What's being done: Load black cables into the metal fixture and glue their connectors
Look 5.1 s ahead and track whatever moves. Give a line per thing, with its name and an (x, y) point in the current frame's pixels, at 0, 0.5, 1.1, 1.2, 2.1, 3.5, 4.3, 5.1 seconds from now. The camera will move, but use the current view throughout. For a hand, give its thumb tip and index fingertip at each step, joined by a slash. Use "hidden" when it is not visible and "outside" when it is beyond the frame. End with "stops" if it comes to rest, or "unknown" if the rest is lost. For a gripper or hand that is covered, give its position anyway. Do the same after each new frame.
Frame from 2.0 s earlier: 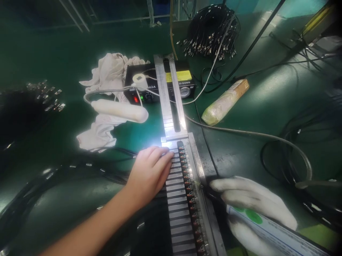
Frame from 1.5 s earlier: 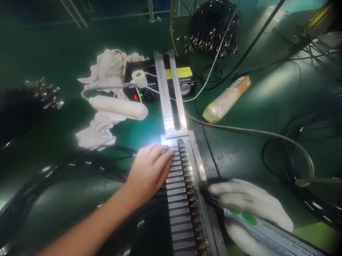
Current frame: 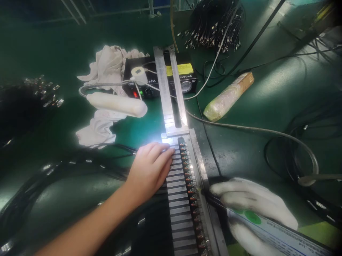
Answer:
glue dispenser syringe with green and white label: (261, 225) (258, 222) (265, 240) (265, 239) (267, 240) (266, 236) (271, 250) outside
right hand: (232, 210)/(224, 206) (228, 204)/(221, 201) (235, 219)/(225, 218) (235, 218)/(225, 217) (237, 221)/(226, 216) (237, 216)/(227, 213) (239, 230)/(229, 224) (243, 235)/(232, 231)

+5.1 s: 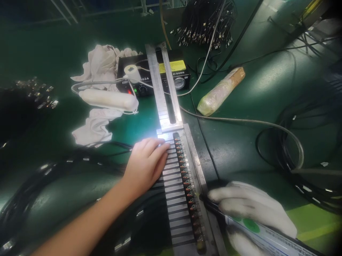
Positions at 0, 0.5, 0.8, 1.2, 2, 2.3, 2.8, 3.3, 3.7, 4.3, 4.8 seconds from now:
glue dispenser syringe with green and white label: (259, 233) (256, 227) (260, 229) (262, 245) (263, 243) (263, 244) (261, 241) (270, 249) (267, 254) outside outside
right hand: (232, 218)/(221, 214) (228, 211)/(219, 208) (231, 214)/(223, 210) (233, 223)/(224, 225) (235, 224)/(225, 222) (235, 226)/(225, 223) (233, 221)/(223, 218) (237, 233)/(228, 224) (236, 233)/(226, 230) (239, 236)/(227, 232) (238, 239)/(229, 236)

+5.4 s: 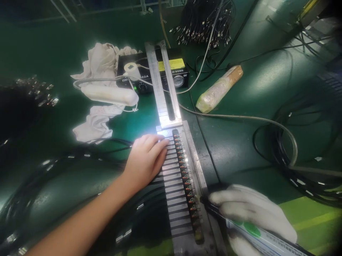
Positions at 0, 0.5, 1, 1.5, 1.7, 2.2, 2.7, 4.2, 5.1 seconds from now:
glue dispenser syringe with green and white label: (259, 236) (264, 255) (263, 251) (265, 255) (266, 255) (265, 254) (266, 254) outside outside
right hand: (229, 223)/(222, 217) (226, 245)/(224, 232) (236, 229)/(226, 229) (235, 236)/(225, 232) (237, 237)/(225, 232) (239, 241)/(227, 237) (241, 235)/(228, 229) (244, 251)/(232, 247) (240, 245)/(230, 241)

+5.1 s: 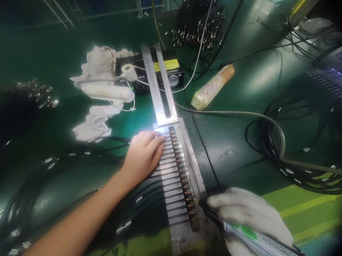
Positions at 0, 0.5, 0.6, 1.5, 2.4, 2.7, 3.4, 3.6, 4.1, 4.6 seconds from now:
glue dispenser syringe with green and white label: (255, 239) outside outside outside outside outside outside outside outside outside
right hand: (228, 223)/(220, 221) outside/(230, 238) outside/(229, 237) (238, 250)/(227, 241) (235, 242)/(226, 234) (241, 246)/(228, 234) outside/(228, 244) outside/(228, 246) outside/(230, 246) outside/(228, 245)

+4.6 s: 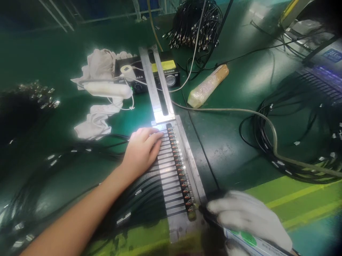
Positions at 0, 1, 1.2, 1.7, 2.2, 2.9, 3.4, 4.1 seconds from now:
glue dispenser syringe with green and white label: (254, 244) outside outside outside outside outside outside outside
right hand: (232, 245)/(219, 226) (238, 253)/(221, 233) (238, 246)/(221, 232) outside/(224, 242) (238, 252)/(223, 236) outside/(222, 236) (242, 252)/(227, 236) (238, 254)/(226, 237)

